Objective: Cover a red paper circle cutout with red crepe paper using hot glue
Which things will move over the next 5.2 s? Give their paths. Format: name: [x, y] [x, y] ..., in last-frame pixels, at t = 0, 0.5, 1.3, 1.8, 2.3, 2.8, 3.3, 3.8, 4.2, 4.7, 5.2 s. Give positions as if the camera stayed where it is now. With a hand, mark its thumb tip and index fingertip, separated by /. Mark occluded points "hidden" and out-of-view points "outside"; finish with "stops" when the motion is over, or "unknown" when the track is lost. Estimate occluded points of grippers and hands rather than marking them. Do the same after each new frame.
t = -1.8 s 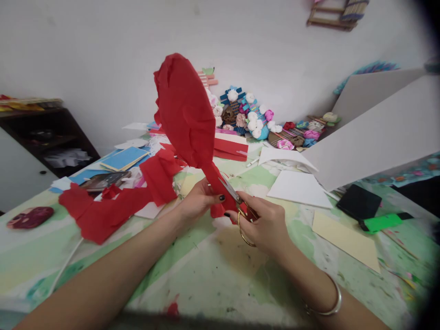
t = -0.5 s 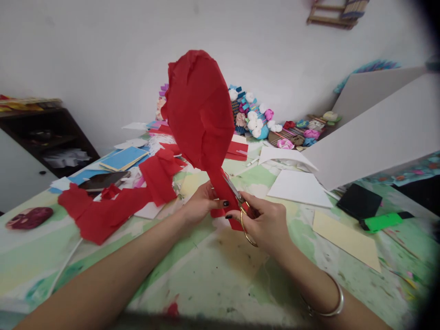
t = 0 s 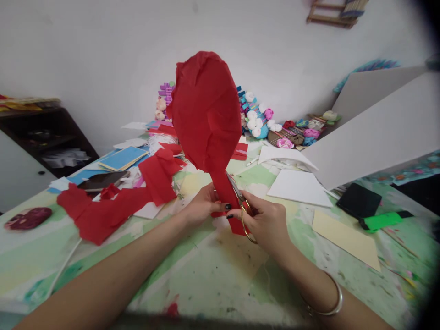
red crepe-covered round cutout with handle: [208, 126] [196, 135] [232, 164] [253, 167] [235, 163] [235, 180] [230, 197] [228, 228] [229, 229] stops
gold-handled scissors: [243, 205] [255, 198] [255, 192] [250, 193] [253, 196] [242, 202] [240, 232] outside outside outside outside
left hand: [237, 208]/[234, 195] [231, 206]/[228, 191] [225, 207]/[240, 200] [229, 188]/[233, 205] [229, 185]/[231, 186] [236, 206]/[236, 208] [225, 278]/[227, 272] outside outside outside outside
right hand: [231, 205]/[236, 197] [241, 195]/[244, 196] [242, 196]/[248, 195] [241, 200]/[244, 194] [237, 199]/[240, 191] [229, 210]/[232, 201] [230, 248]/[231, 229] outside outside outside outside

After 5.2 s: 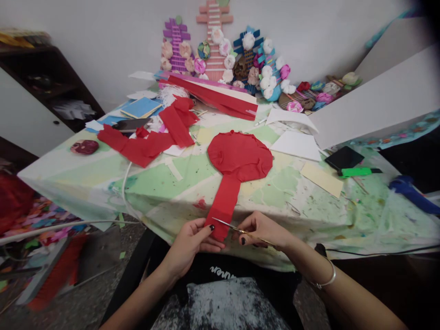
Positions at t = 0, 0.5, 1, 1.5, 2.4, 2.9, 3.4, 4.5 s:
gold-handled scissors: [242, 232] [239, 231] [252, 234] [315, 221] [274, 244] [265, 236] [254, 233] [246, 231]
small red crepe paper offcut: hidden hidden [204, 225] [197, 161] [193, 259] [209, 262] stops
left hand: [220, 225]/[219, 227] [219, 228]/[221, 231] [204, 225]/[199, 234] [199, 190]/[210, 176] [217, 230]/[207, 233] [229, 225]/[227, 230] [230, 226]/[225, 238] [231, 230]/[225, 240]
right hand: [237, 241]/[240, 248] [231, 243]/[242, 248] [245, 248]/[244, 250] [291, 228]/[282, 222] [259, 253]/[251, 251] [248, 248]/[246, 251] [240, 247]/[251, 251] [235, 250]/[243, 250]

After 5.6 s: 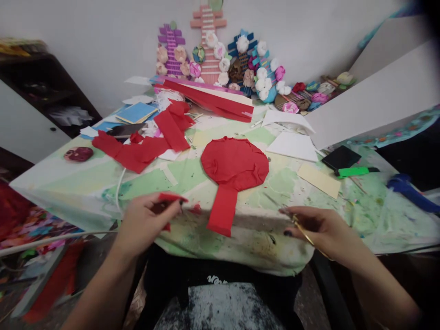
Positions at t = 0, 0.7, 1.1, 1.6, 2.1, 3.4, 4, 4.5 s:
red crepe-covered round cutout with handle: [233, 170] [233, 170] [238, 165] [277, 120] [269, 97] [259, 106] stops
gold-handled scissors: [297, 225] [366, 168] [366, 168] [366, 168] [366, 168] [366, 168] [366, 168] hidden
small red crepe paper offcut: [166, 225] [189, 161] [196, 142] hidden hidden hidden hidden hidden
thin red crepe paper sliver: [173, 198] [200, 145] stops
left hand: [182, 203]/[182, 203] [187, 122]/[197, 112] [199, 135]/[203, 124] [204, 109]/[202, 93] [272, 35]/[266, 7] [280, 25]/[277, 12] [291, 34]/[289, 26] [304, 33]/outside
right hand: [284, 228]/[279, 216] [260, 216]/[252, 196] [246, 208]/[231, 199] [335, 35]/[334, 20] [303, 58]/[294, 38] [311, 26]/[303, 35] [306, 45]/[306, 34] [311, 22]/[332, 7]

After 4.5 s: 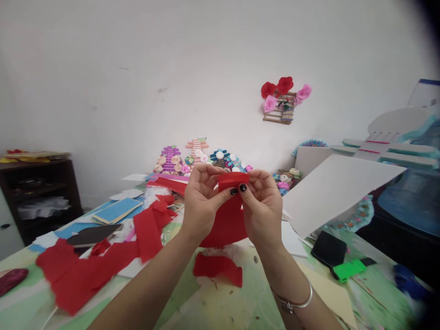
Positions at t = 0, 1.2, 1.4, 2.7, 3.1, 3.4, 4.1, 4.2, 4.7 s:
red crepe-covered round cutout with handle: [227, 218] [221, 221] [221, 223] [219, 225] [221, 224] [225, 224] stops
left hand: [238, 190]/[219, 175] [220, 185]/[223, 181] [220, 187]/[223, 180] [221, 184]/[227, 189] [222, 187]/[209, 173] [220, 182]/[213, 181] [221, 183]/[221, 179] [223, 184]/[222, 180] [227, 191]/[226, 183]
right hand: [242, 184]/[251, 177] [233, 195]/[235, 184] [232, 195]/[234, 185] [232, 196]/[229, 185] [239, 191]/[235, 184] [243, 186]/[241, 179] [242, 187]/[241, 181] stops

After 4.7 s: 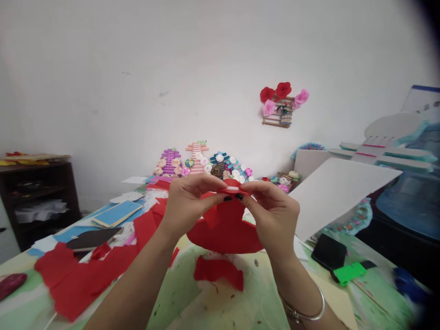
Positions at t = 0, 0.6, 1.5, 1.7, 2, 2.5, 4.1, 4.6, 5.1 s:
red crepe-covered round cutout with handle: [226, 229] [228, 222] [220, 242] [218, 246] [218, 248] [218, 242] [216, 241] [219, 240] [221, 240]
left hand: [228, 195]/[228, 187] [229, 194]/[227, 194] [224, 258]/[239, 263] [221, 270]/[236, 276] [218, 269]/[234, 278] [223, 272]/[238, 280] [215, 270]/[231, 276] [219, 270]/[233, 276] [217, 269]/[230, 273]
right hand: [242, 193]/[243, 188] [249, 194]/[244, 193] [244, 253]/[242, 246] [243, 270]/[242, 261] [244, 272]/[239, 266] [241, 273]/[238, 272] unknown

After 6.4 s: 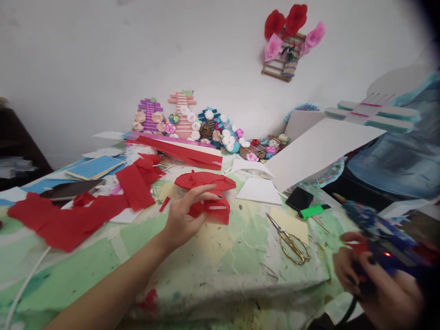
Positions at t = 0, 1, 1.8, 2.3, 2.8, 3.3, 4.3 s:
blue hot glue gun: [382, 240] [287, 225] [244, 235] [242, 234] [242, 237] [251, 245] [267, 259]
left hand: [203, 206]/[216, 189] [200, 196]/[206, 194] stops
right hand: [359, 253]/[349, 254] [279, 228]/[264, 239] [232, 244]/[231, 255] [229, 243]/[233, 254] [228, 246]/[231, 254] unknown

